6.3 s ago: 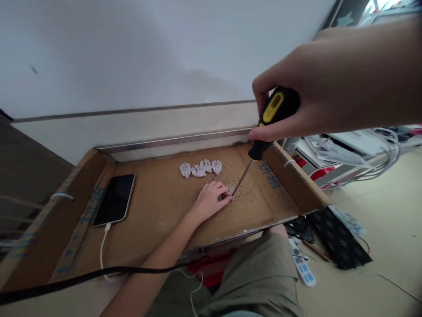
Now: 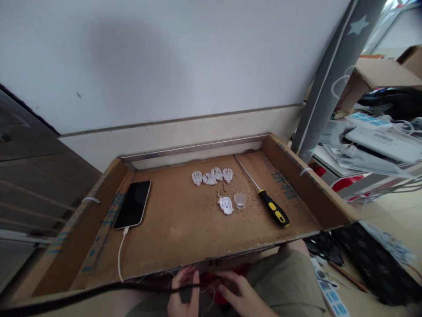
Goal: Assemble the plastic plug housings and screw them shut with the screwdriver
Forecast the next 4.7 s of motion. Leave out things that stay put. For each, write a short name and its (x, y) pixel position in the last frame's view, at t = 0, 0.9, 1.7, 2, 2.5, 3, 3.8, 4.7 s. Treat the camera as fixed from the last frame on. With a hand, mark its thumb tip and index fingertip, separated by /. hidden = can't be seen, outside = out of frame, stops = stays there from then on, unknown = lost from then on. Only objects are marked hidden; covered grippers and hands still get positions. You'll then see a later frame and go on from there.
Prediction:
black and yellow screwdriver: (263, 195) (273, 182) (264, 191) stops
white plastic plug housing: (226, 205) (235, 204) (226, 205) stops
clear plastic plug cover: (240, 200) (240, 200) (240, 195) (234, 169) (228, 177) (229, 176) (227, 181) (234, 180)
small metal plug prong: (218, 193) hidden (218, 190) (223, 165) (222, 174) (223, 173) hidden hidden
left hand: (197, 274)/(189, 269) (242, 205)/(242, 203) (220, 192)/(220, 192) (222, 168)/(223, 166) (221, 176)/(222, 172) (222, 177)/(221, 168) (223, 178)/(228, 173) (222, 188)/(222, 189)
right hand: (221, 285)/(214, 274) (286, 201)/(286, 184) (237, 197)/(240, 189) (231, 173)/(233, 167) (226, 181)/(228, 174) (228, 178)/(227, 175) (229, 180)/(224, 175) (235, 174)/(234, 172)

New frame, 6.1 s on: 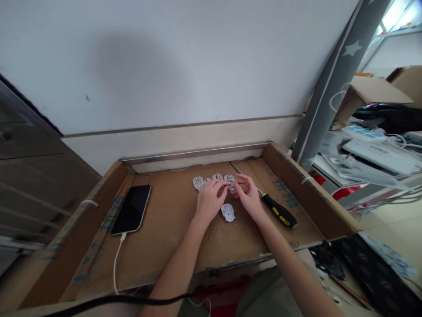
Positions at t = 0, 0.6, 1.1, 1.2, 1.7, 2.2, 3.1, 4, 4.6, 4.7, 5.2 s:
white plastic plug housing: (228, 212) (228, 212) (228, 212) (228, 212) (228, 212) (228, 212) (228, 212) (230, 211) (227, 183) (226, 184) (225, 186)
small metal screw: hidden hidden (220, 204) (221, 194) (228, 185) hidden hidden hidden hidden hidden hidden
left hand: (226, 187)/(230, 185) (222, 193)/(225, 189) (218, 206)/(217, 207) (218, 196)/(218, 197) (226, 187)/(227, 185) (226, 188)/(228, 185) (222, 185)/(224, 179) (233, 223)/(231, 207) (228, 193)/(225, 175) (225, 193)/(224, 176) (226, 196)/(228, 179)
right hand: (235, 183)/(236, 176) (238, 179)/(239, 173) (238, 180)/(235, 176) (237, 180)/(235, 175) (233, 183)/(233, 176) (231, 186)/(230, 178) (234, 185)/(231, 176) (243, 179)/(234, 179) (242, 178)/(235, 177) (238, 180)/(235, 178) (231, 187)/(231, 182)

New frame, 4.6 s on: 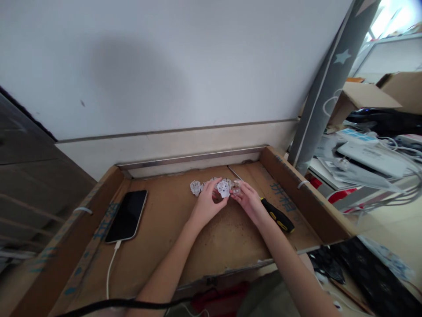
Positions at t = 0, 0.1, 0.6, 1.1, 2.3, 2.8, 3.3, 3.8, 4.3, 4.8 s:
clear plastic plug cover: (235, 188) (233, 189) (226, 191) (225, 192) (223, 194) (222, 194) (225, 192) (225, 193) (224, 193) (222, 190)
left hand: (225, 198)/(223, 180) (223, 198)/(221, 181) (223, 201)/(225, 184) (223, 202)/(223, 183) (220, 191)/(219, 184) (219, 191)/(221, 183) (222, 192)/(222, 184) (224, 196)/(223, 184) (221, 193)/(222, 189) (217, 191)/(218, 185)
right hand: (239, 183)/(233, 181) (236, 185)/(232, 182) (228, 192)/(228, 187) (228, 191)/(227, 187) (227, 193)/(226, 183) (226, 191)/(224, 187) (229, 191)/(226, 188) (228, 191)/(225, 188) (229, 190)/(225, 186) (226, 193)/(224, 188)

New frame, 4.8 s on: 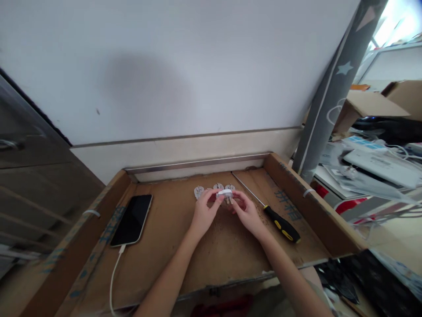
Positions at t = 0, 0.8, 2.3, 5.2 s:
white plastic plug housing: (225, 193) (225, 194) (205, 186) (238, 218)
left hand: (221, 197)/(222, 191) (222, 197)/(223, 192) (201, 188)/(204, 187) (240, 218)/(239, 215)
right hand: (230, 200)/(228, 194) (230, 202)/(229, 192) (318, 212)/(336, 212) unknown

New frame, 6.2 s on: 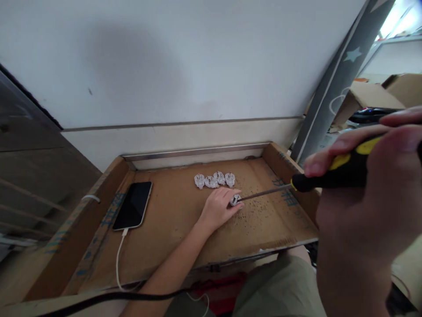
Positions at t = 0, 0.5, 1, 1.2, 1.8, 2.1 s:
black and yellow screwdriver: (300, 182) (288, 168) (296, 172) (295, 175) stops
white plastic plug housing: (236, 201) (238, 203) stops
left hand: (242, 204)/(240, 194) (239, 207)/(238, 197) (239, 206)/(236, 202) stops
right hand: (389, 126)/(394, 119) (330, 116)/(344, 115) (344, 122)/(358, 118) (344, 127)/(356, 122) (342, 128)/(347, 127) (334, 126)/(341, 125)

